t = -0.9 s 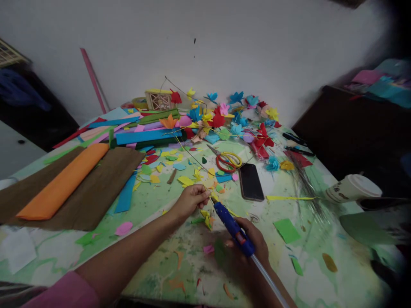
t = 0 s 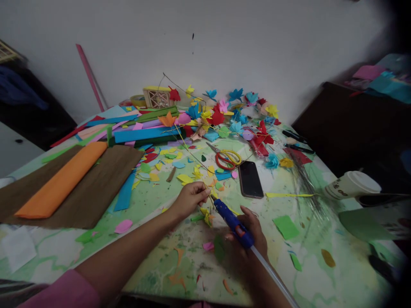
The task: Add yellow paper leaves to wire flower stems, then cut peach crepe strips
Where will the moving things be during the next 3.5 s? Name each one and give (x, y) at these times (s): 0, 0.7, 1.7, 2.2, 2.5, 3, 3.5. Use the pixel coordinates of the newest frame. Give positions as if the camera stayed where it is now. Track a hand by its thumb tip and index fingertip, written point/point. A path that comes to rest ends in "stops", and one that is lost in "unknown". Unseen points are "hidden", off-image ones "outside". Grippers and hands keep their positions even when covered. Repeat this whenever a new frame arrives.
blue hot glue gun: (233, 223) (235, 221) (266, 216) stops
left hand: (214, 191)/(205, 198) (213, 189)/(204, 196) (216, 194)/(208, 200) (217, 196)/(209, 202) (217, 200)/(206, 204) (214, 201)/(203, 207) (213, 194)/(199, 204)
right hand: (230, 230)/(241, 206) (233, 226)/(240, 208) (218, 201)/(215, 203) (219, 202)/(217, 207) (218, 206)/(216, 211) (215, 210)/(213, 214) (209, 210)/(209, 212)

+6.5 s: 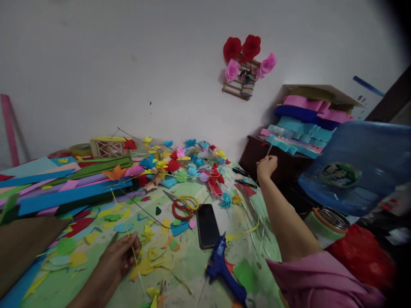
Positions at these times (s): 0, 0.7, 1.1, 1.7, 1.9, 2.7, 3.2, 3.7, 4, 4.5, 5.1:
wire stem wrapped in yellow paper: (128, 235) (122, 260) (93, 301) stops
thin bare floral wire: hidden (265, 181) (201, 278) outside (150, 306) (152, 306) outside (4, 243) (102, 281) outside outside
left hand: (141, 232)/(138, 248) (143, 236)/(130, 258) (136, 221)/(135, 228) (171, 234)/(169, 237) (165, 230)/(163, 234) (165, 223)/(164, 226) (160, 224)/(159, 230) outside (49, 192)/(45, 200) (134, 258)/(132, 247) (143, 267)/(143, 243)

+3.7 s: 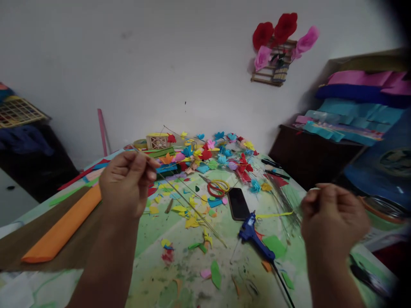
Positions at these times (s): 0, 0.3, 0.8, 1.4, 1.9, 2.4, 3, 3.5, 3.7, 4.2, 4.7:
wire stem wrapped in yellow paper: (189, 205) (189, 205) (189, 205) (189, 205) (189, 205) (189, 205) (185, 210) (182, 201) (181, 198) (189, 193) (180, 184)
thin bare floral wire: (157, 171) (186, 205) (204, 243) (205, 252) (207, 251) (229, 247) (219, 224) (201, 212) (205, 211) (211, 210) (215, 209)
left hand: (149, 155)/(145, 159) (159, 156)/(158, 160) (193, 206)/(189, 202) (199, 213)/(195, 202) (198, 212)/(195, 200) (188, 210)/(187, 207) (182, 200)/(180, 207) (174, 195)/(176, 193) (179, 192)/(179, 192) (199, 198)/(198, 197) (185, 186)/(182, 189)
right hand: (323, 186)/(317, 187) (290, 194)/(290, 197) (201, 257)/(194, 259) (202, 259)/(194, 265) (206, 249)/(197, 257) (222, 241)/(216, 247) (218, 228)/(214, 240) (203, 222)/(203, 225) (207, 215)/(206, 221) (210, 211)/(211, 219) (213, 210)/(214, 216)

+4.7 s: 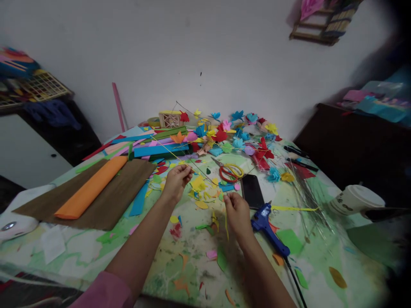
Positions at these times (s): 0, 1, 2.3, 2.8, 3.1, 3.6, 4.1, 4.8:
wire stem wrapped in yellow paper: (183, 163) (188, 163) (187, 163) (183, 159) (195, 165) (194, 168) (204, 176) (211, 177)
thin bare floral wire: (227, 195) (247, 188) (222, 199) (220, 201) (217, 198) (213, 217) (217, 226) (219, 228)
left hand: (195, 167)/(192, 170) (195, 166)/(192, 167) (199, 169)/(196, 171) (198, 168)/(193, 169) (204, 173)/(199, 172) (201, 175)/(196, 174) (208, 183)/(206, 181) (212, 182)/(211, 184)
right hand: (224, 196)/(224, 202) (242, 189)/(240, 187) (223, 201)/(221, 210) (222, 203)/(218, 210) (219, 199)/(215, 205) (209, 207)/(209, 215) (207, 203)/(207, 208) (211, 204)/(208, 210)

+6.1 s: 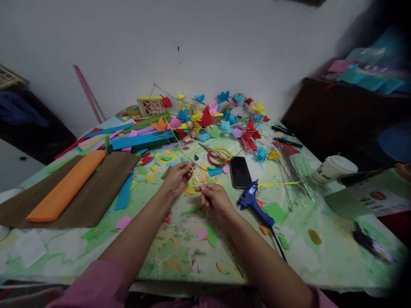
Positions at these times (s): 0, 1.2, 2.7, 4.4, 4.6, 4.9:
wire stem wrapped in yellow paper: (187, 157) (165, 154) (183, 161) (179, 162) (176, 162) (174, 160)
thin bare floral wire: (203, 197) (183, 212) (198, 223) (200, 226) stops
left hand: (194, 163)/(195, 164) (172, 166)/(172, 163) (191, 177)/(190, 177) (187, 173)/(184, 173) (183, 171)/(182, 171) (180, 169)/(180, 169)
right hand: (200, 186)/(196, 190) (193, 173)/(193, 174) (196, 178)/(194, 184) (189, 180)/(188, 176) (192, 180)/(191, 185) (196, 179)/(195, 184)

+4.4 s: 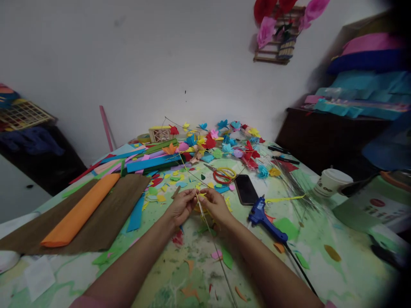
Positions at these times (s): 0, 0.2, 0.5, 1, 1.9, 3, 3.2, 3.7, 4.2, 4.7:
wire stem wrapped in yellow paper: (191, 180) (188, 180) (186, 179) (201, 190) (207, 178) (227, 173) (224, 173) (221, 173) stops
thin bare floral wire: (215, 245) (217, 245) (216, 242) (204, 249) (204, 246) (201, 242) (201, 243) (197, 240) (191, 255) (188, 252)
left hand: (197, 190)/(196, 190) (194, 189)/(193, 188) (190, 187)/(191, 187) (204, 197)/(203, 198) (207, 196)/(207, 191) (225, 185)/(222, 191) (225, 189)/(221, 194) (218, 196)/(214, 198) (214, 196)/(211, 199) (213, 195)/(210, 198)
right hand: (201, 196)/(199, 193) (203, 196)/(203, 201) (207, 196)/(206, 201) (205, 194)/(205, 194) (204, 196)/(203, 198) unknown

